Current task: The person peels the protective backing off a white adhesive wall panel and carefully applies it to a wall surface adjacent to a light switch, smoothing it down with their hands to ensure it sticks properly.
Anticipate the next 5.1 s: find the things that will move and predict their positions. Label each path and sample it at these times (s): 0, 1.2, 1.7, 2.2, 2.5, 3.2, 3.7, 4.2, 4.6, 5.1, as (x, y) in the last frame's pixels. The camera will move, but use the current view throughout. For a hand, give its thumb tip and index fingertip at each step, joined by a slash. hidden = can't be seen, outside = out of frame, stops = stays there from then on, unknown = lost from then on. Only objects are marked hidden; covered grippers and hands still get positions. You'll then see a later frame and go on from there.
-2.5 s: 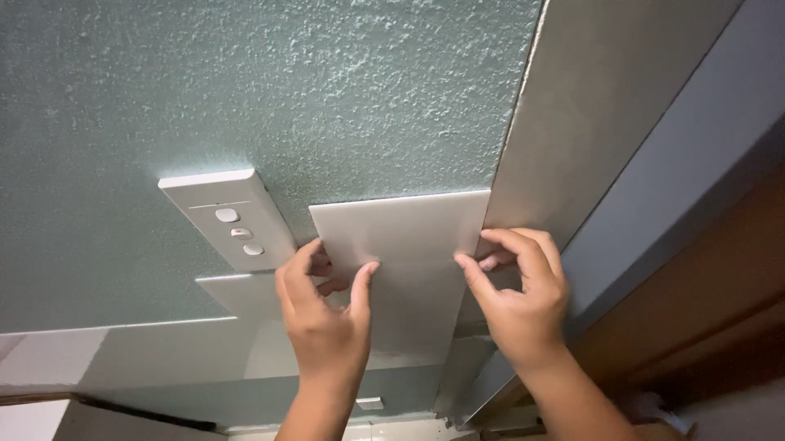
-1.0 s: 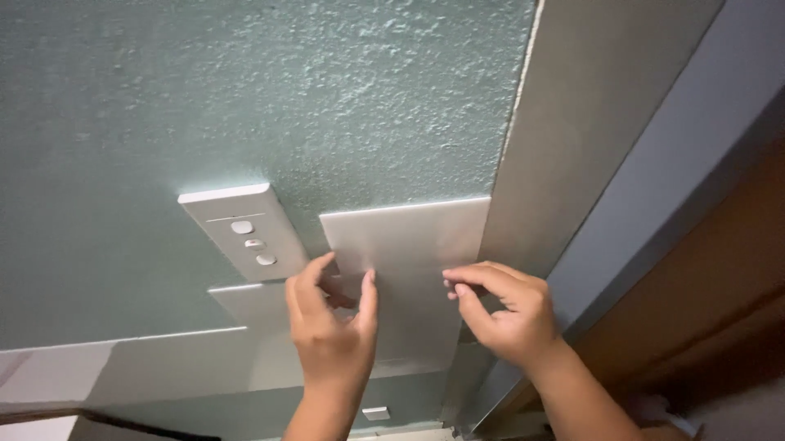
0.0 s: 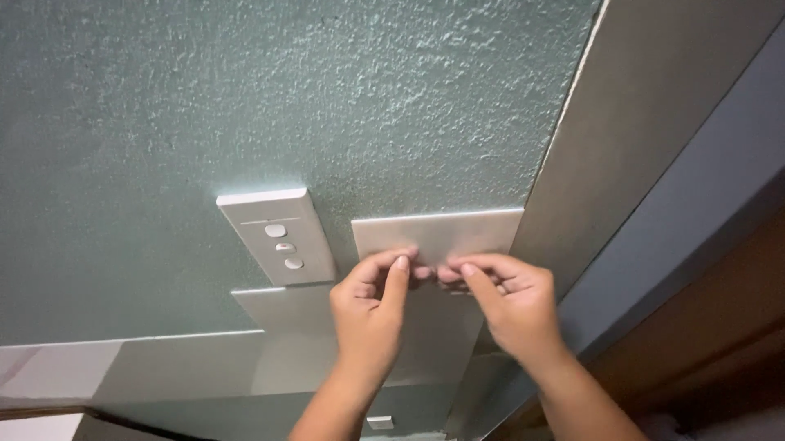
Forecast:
left hand: (403, 261)/(416, 253) (394, 281)/(406, 275) (378, 319)/(370, 295) (384, 327)/(388, 303) (395, 336)/(400, 314) (411, 298)/(402, 263) (417, 322)/(402, 304) (418, 321)/(402, 298) (412, 321)/(404, 299) (418, 271)/(396, 250)
right hand: (463, 266)/(451, 260) (430, 270)/(420, 260) (476, 284)/(465, 277) (490, 291)/(486, 288) (473, 329)/(470, 323) (437, 303)/(455, 268) (432, 324)/(456, 306) (438, 307)/(491, 270) (419, 275)/(478, 236) (441, 273)/(434, 252)

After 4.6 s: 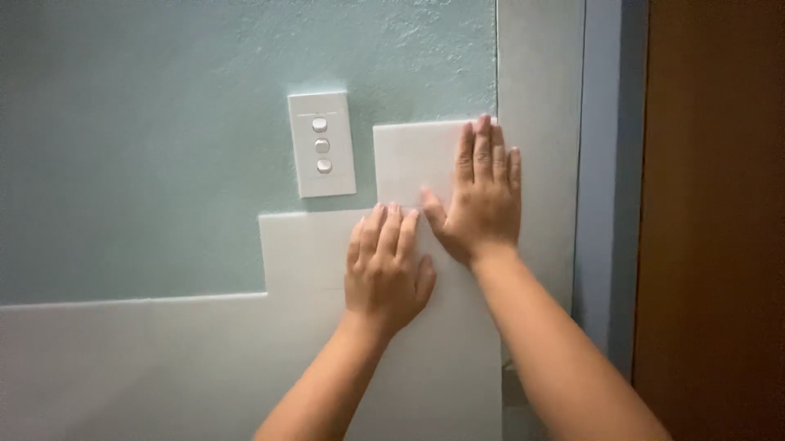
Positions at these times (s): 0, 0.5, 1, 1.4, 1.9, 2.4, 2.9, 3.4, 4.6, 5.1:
left hand: (422, 260)/(413, 212) (424, 202)/(406, 151) (424, 207)/(418, 151) (426, 203)/(385, 148) (434, 209)/(427, 147) (423, 202)/(425, 143) (457, 228)/(411, 150) (447, 291)/(407, 232) (443, 301)/(407, 249) (442, 301)/(406, 250)
right hand: (425, 196)/(464, 128) (444, 197)/(434, 148) (427, 200)/(423, 148) (426, 193)/(483, 132) (443, 198)/(443, 152) (430, 195)/(441, 127) (439, 188)/(469, 121) (446, 255)/(470, 195) (451, 242)/(468, 213) (458, 233)/(463, 213)

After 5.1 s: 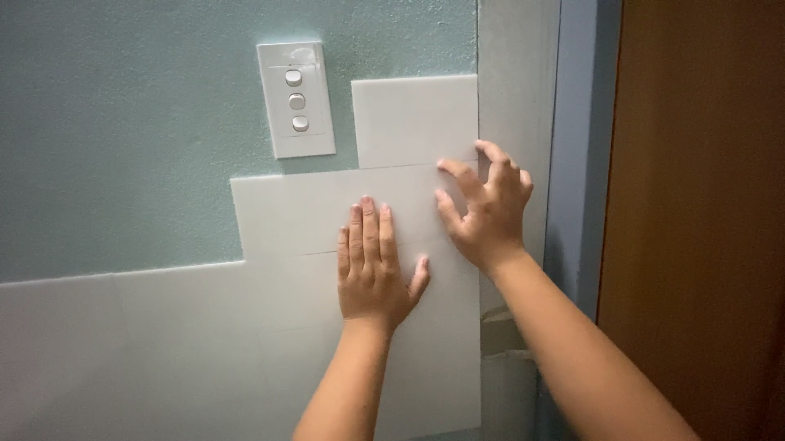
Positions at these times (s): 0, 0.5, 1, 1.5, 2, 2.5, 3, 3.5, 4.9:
left hand: (424, 262)/(387, 211) (425, 263)/(387, 211) (425, 263)/(388, 212) (414, 263)/(384, 213) (411, 204)/(407, 139) (409, 155)/(394, 159) (431, 203)/(395, 150) (432, 246)/(400, 203) (410, 156)/(411, 170)
right hand: (440, 192)/(445, 172) (439, 197)/(455, 169) (456, 186)/(457, 137) (417, 198)/(429, 145) (430, 182)/(443, 168) (418, 166)/(449, 114) (421, 185)/(449, 138) (423, 227)/(445, 193) (428, 157)/(443, 159)

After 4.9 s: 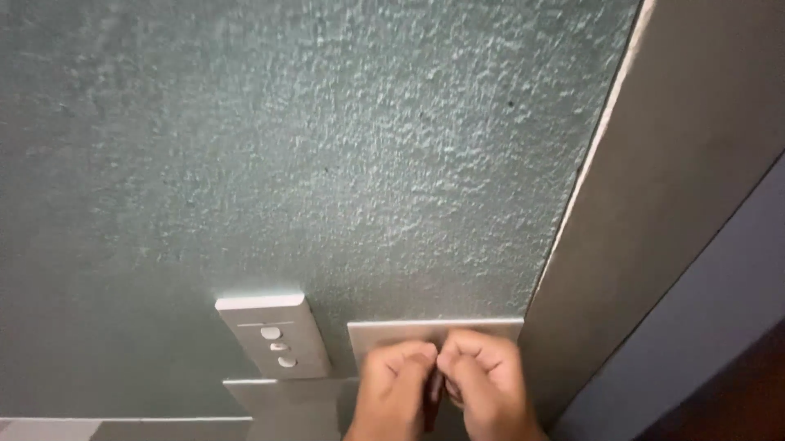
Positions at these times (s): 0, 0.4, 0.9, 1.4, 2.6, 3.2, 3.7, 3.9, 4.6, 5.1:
left hand: (427, 348)/(423, 394) (423, 355)/(417, 398) (411, 413)/outside (378, 406)/outside (283, 426)/outside (299, 426)/(333, 414) (358, 432)/(380, 426) (345, 436)/(363, 423) (356, 418)/(383, 403) (386, 415)/(401, 379)
right hand: (447, 361)/(461, 385) (462, 380)/(488, 410) (486, 417)/(515, 440) (479, 407)/(502, 435) (365, 428)/outside (448, 414)/(421, 426) (418, 416)/(405, 416) (483, 419)/(466, 411) (476, 395)/(452, 378) (494, 376)/(460, 354)

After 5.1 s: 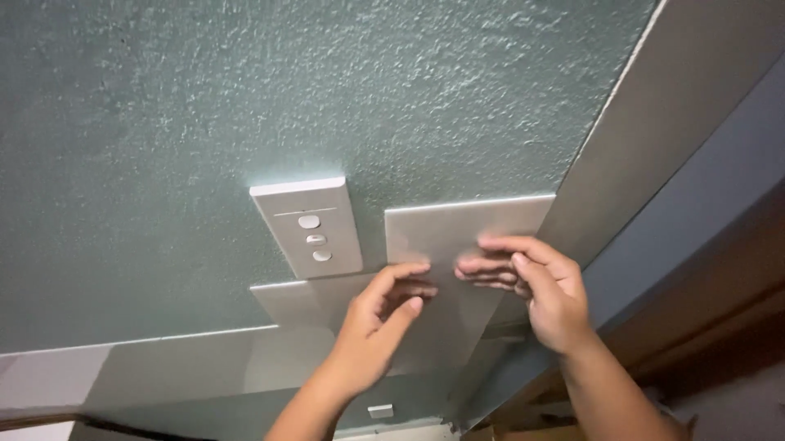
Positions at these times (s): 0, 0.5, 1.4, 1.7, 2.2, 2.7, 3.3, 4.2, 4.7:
left hand: (418, 298)/(428, 269) (436, 308)/(428, 262) (445, 319)/(439, 277) (389, 322)/(394, 289) (349, 336)/(367, 310) (345, 345)/(367, 313) (345, 345)/(369, 314) (380, 333)/(394, 310) (451, 243)/(474, 240)
right hand: (518, 255)/(484, 240) (512, 252)/(480, 239) (493, 257)/(463, 247) (476, 245)/(450, 234) (419, 269)/(405, 258) (412, 256)/(396, 244) (418, 257)/(400, 251) (466, 256)/(445, 251) (502, 220)/(479, 217)

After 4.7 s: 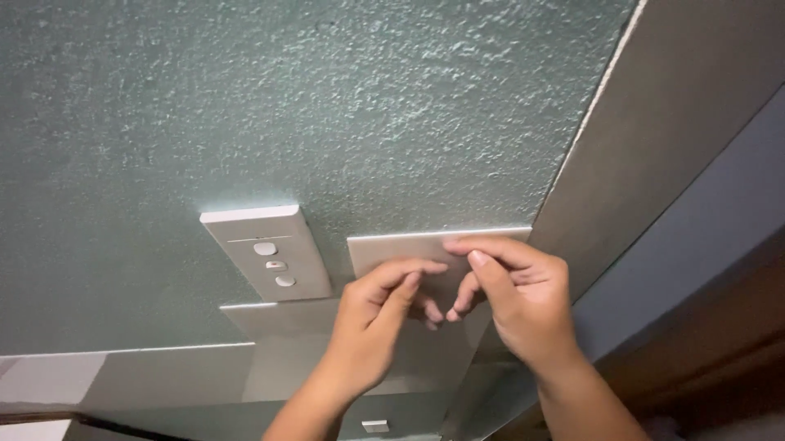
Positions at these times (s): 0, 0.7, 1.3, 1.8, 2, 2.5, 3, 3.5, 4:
left hand: (416, 275)/(444, 272) (404, 288)/(429, 277) (409, 304)/(429, 292) (405, 304)/(423, 304) (389, 311)/(407, 310) (403, 283)/(403, 339) (429, 293)/(430, 337) (387, 308)/(402, 342) (401, 295)/(416, 327)
right hand: (472, 253)/(450, 247) (474, 238)/(446, 230) (521, 274)/(503, 275) (467, 303)/(453, 288) (499, 298)/(486, 293) (499, 279)/(513, 305) (457, 291)/(498, 320) (477, 298)/(491, 322) (438, 292)/(440, 318)

